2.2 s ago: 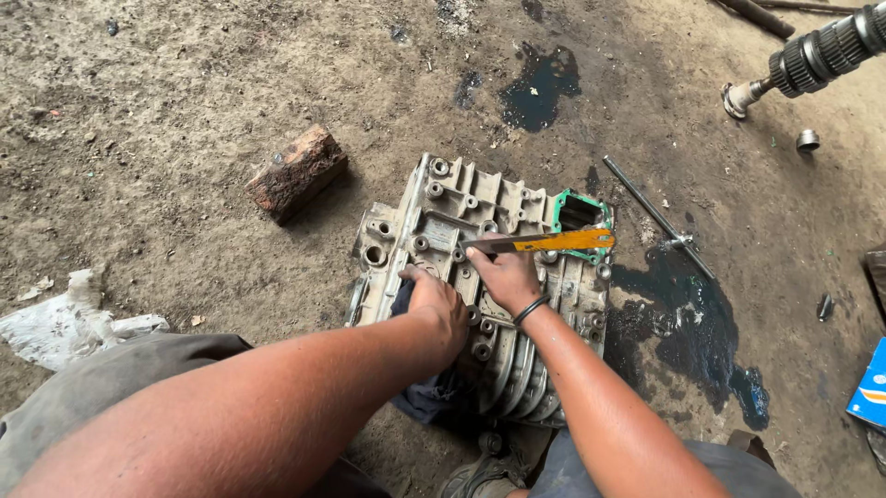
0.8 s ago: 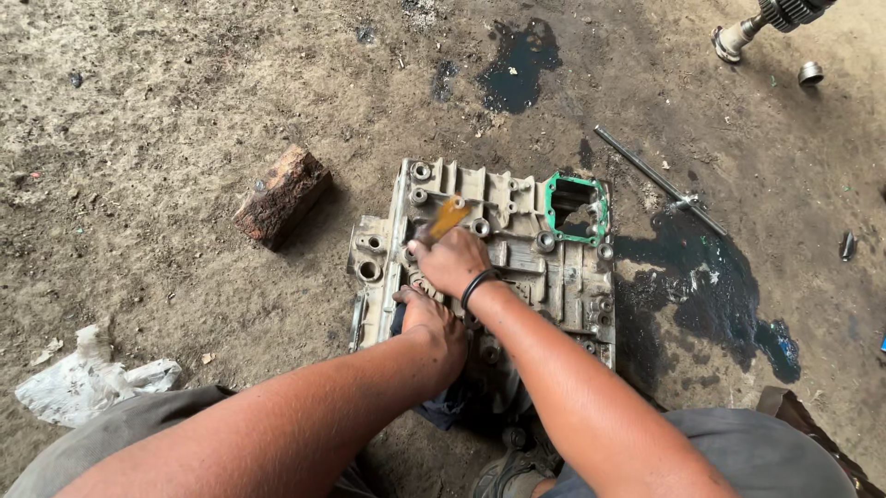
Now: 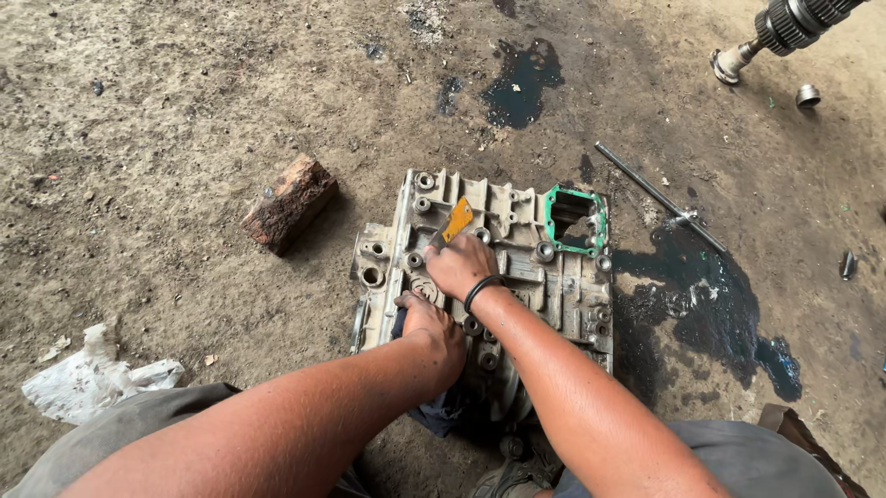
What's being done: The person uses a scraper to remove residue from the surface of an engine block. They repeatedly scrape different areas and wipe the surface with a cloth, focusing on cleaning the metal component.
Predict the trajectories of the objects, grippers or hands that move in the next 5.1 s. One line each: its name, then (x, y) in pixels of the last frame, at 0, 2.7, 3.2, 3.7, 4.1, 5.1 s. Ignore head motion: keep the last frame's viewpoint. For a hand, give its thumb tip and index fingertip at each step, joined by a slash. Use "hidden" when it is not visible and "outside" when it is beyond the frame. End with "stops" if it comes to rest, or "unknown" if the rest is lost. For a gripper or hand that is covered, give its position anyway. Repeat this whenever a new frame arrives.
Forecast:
orange hacksaw blade scraper: (451, 227) (559, 240) (544, 243) (553, 248) (565, 242) (556, 250)
dark navy cloth: (440, 408) (446, 297) (441, 307) (440, 320) stops
right hand: (428, 250)/(433, 259) (500, 231)/(484, 238) (490, 237)/(478, 251) (493, 249)/(483, 253) (502, 244)/(490, 251) (495, 251)/(487, 257)

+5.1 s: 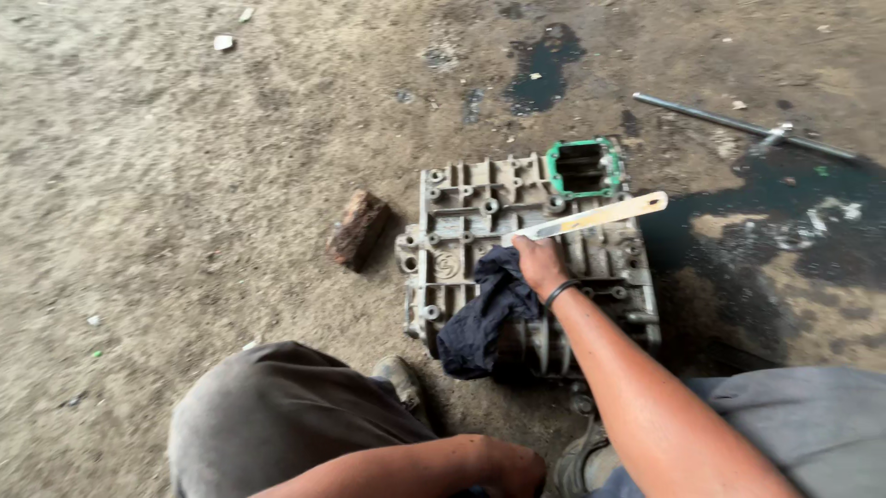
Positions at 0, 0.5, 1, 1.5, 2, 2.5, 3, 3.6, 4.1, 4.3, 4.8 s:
orange hacksaw blade scraper: (584, 220) (574, 205) (551, 173) (563, 164) (565, 187) (516, 186) (516, 183) (526, 195) (556, 211) (542, 213) (534, 215)
dark navy cloth: (485, 311) (482, 268) (419, 274) (454, 253) (451, 257) (414, 282) (421, 289) (423, 291) (419, 292) stops
left hand: outside/(517, 497) (499, 301)/(462, 252) (389, 232)/(365, 201) (476, 277)/(446, 240) (457, 266)/(447, 250) (482, 286)/(464, 270) (484, 287)/(473, 272) (472, 278)/(474, 271) (466, 306)/(471, 279) (463, 310)/(470, 279) (460, 317)/(468, 289)
right hand: (516, 238)/(516, 246) (501, 195)/(480, 204) (512, 202)/(507, 202) (514, 217)/(508, 216) (502, 212)/(508, 213) (465, 214)/(470, 219) (469, 218)/(483, 217) (481, 233)/(495, 251) (496, 230)/(503, 253) (487, 236)/(492, 258) (476, 233)/(483, 261)

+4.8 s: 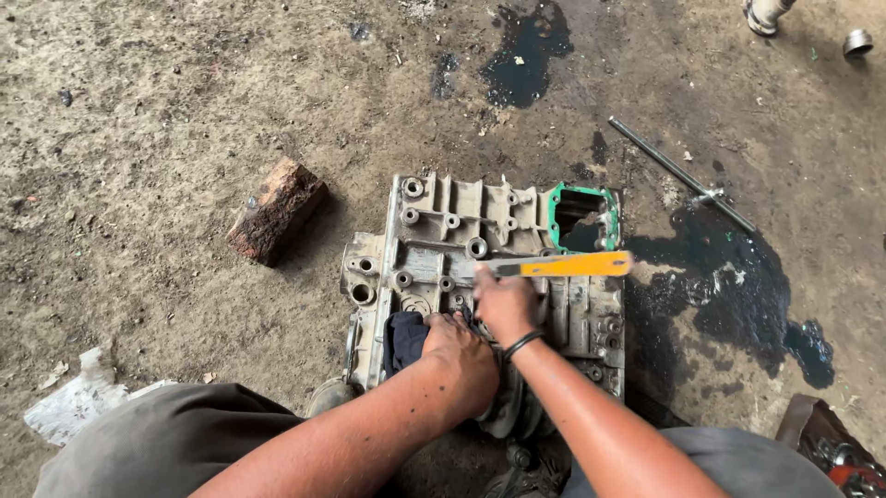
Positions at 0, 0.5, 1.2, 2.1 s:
left hand: (478, 394)/(475, 346) (478, 385)/(477, 340) (475, 380)/(474, 331) (475, 375)/(475, 327)

